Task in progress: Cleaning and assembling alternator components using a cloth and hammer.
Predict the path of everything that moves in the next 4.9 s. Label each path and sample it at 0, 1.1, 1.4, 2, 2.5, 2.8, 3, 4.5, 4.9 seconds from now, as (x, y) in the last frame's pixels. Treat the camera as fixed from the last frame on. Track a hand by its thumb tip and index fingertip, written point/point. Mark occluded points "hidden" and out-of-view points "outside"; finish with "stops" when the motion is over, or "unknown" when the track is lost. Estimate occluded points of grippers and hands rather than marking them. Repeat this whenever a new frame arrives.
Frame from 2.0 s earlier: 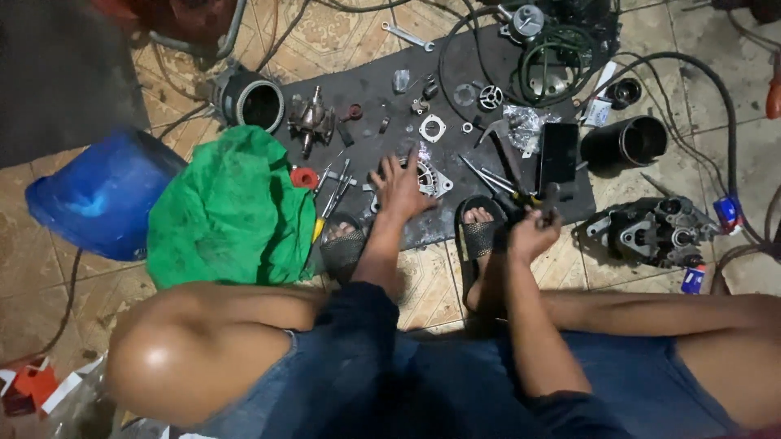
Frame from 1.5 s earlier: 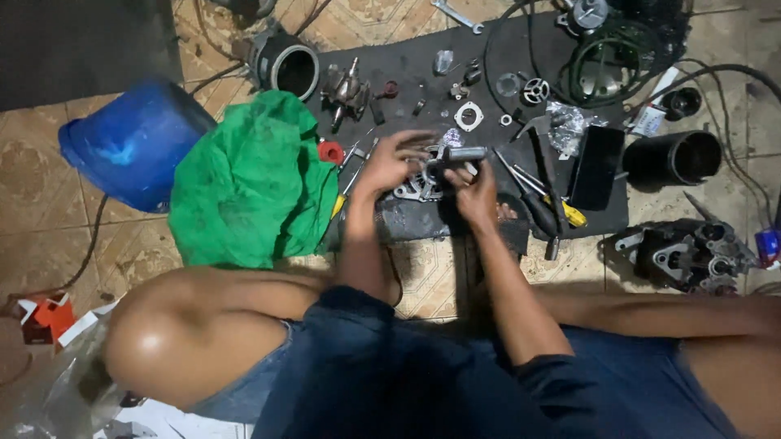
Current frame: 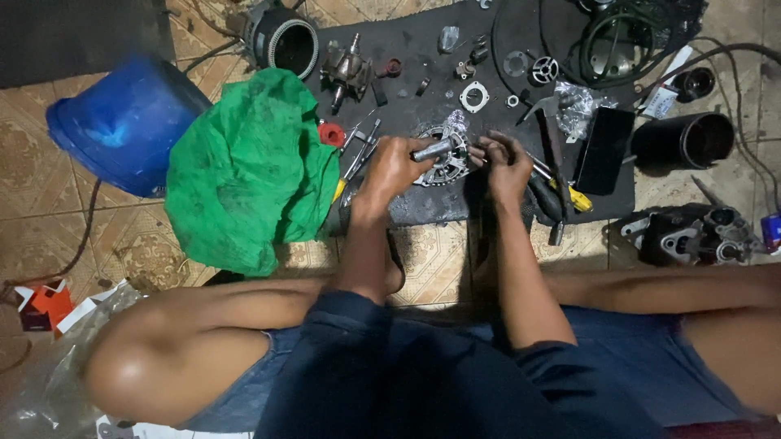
left hand: (433, 167)/(430, 148) (427, 169)/(428, 150) (430, 171)/(421, 137) (428, 164)/(422, 149) (428, 166)/(425, 154) (430, 170)/(404, 133) (386, 157)/(377, 138) (425, 163)/(426, 165) (427, 159)/(425, 164)
right hand: (493, 146)/(493, 134) (445, 152)/(446, 138) (445, 151)/(444, 140) (445, 147)/(445, 136) (443, 148)/(444, 137) (444, 148)/(443, 138) (443, 150)/(442, 140) (445, 148)/(446, 137) (446, 147)/(447, 135)

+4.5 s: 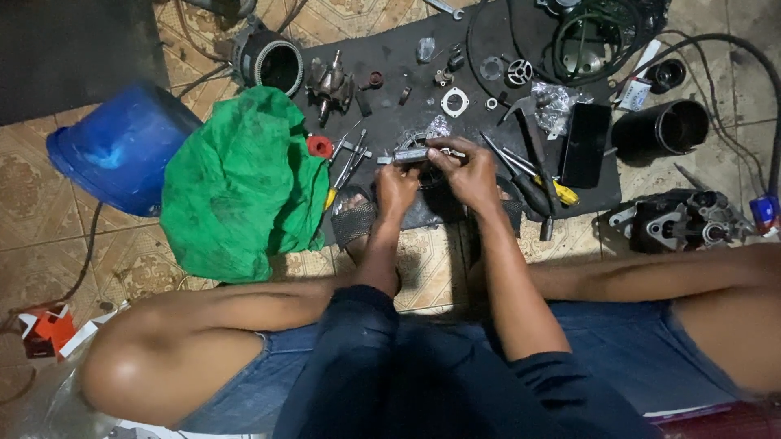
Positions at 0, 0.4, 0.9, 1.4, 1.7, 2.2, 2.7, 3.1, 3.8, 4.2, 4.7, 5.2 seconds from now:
metal T-shaped socket wrench: (411, 157) (413, 154) (415, 158) (417, 161) (409, 158) (408, 160) (411, 166) (409, 164) (406, 161) (445, 204) (453, 218) (434, 238)
claw hammer: (535, 149) (535, 149) (535, 149) (535, 149) (536, 131) (531, 124) (460, 155) (462, 158) (548, 104) (536, 141) (534, 151) (527, 161)
left hand: (415, 173)/(415, 175) (416, 169)/(414, 174) (417, 168)/(413, 172) (415, 174)/(410, 181) (412, 173)/(409, 182) (414, 177)/(412, 182) (407, 175)/(408, 173) (417, 165)/(415, 177) (421, 164)/(415, 159) (442, 230)/(433, 226) (443, 228)/(431, 232) (382, 172)/(383, 172)
right hand: (429, 156)/(429, 146) (430, 155)/(431, 144) (430, 161)/(433, 152) (437, 167)/(438, 154) (520, 109)/(530, 103) (528, 116)/(542, 105) (456, 166)/(432, 145) (462, 168)/(437, 145) (535, 87)/(540, 72) (531, 141)/(538, 125) (507, 140)/(514, 128) (463, 161)/(463, 156)

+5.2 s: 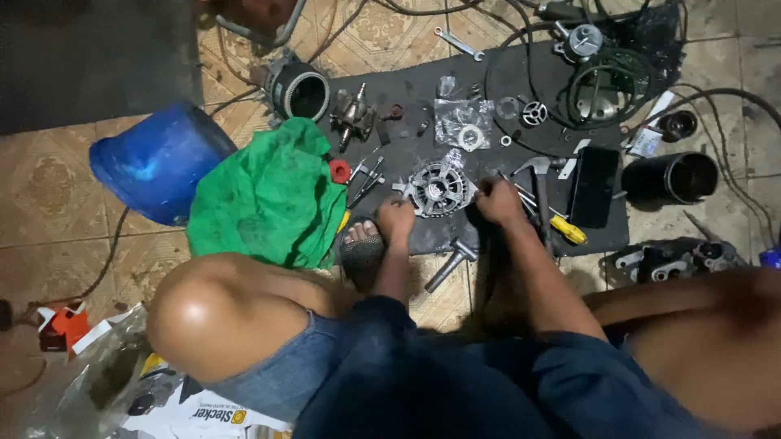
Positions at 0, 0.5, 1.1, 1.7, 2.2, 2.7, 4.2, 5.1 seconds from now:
silver alternator housing: (438, 189) (439, 177) (427, 203) (424, 230) (425, 229) (431, 231) (444, 199) (447, 195)
clear plastic bag: (464, 123) (464, 123) (464, 123) (464, 123) (464, 123) (464, 125) (497, 95) (497, 95)
left hand: (401, 200)/(402, 200) (400, 190)/(399, 186) (385, 188)/(391, 200) (391, 208)/(387, 219) (399, 209)/(395, 216) (399, 210)/(394, 214) (404, 200)/(400, 197) (401, 192)/(400, 193)
right hand: (479, 194)/(480, 189) (483, 172)/(487, 168) (464, 180)/(478, 186) (442, 192)/(459, 179) (435, 198)/(453, 179) (423, 165)/(436, 149) (478, 168)/(484, 170) (484, 170)/(501, 183)

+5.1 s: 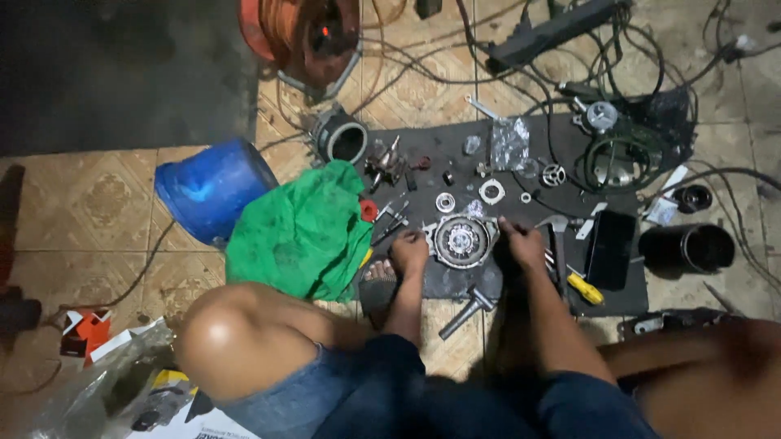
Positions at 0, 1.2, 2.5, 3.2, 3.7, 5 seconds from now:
silver alternator housing: (461, 240) (486, 256) stops
green cloth: (300, 234) (432, 186) (483, 227) (436, 224) (414, 219) (556, 241)
left hand: (418, 233)/(416, 234) (448, 195)/(433, 184) (499, 228)/(493, 225) (420, 220)/(417, 214) (395, 220)/(388, 204) (509, 243)/(512, 260)
right hand: (500, 219)/(515, 233) (452, 180)/(453, 172) (516, 211)/(521, 204) (441, 249)/(434, 233) (429, 242)/(433, 226) (593, 237)/(583, 236)

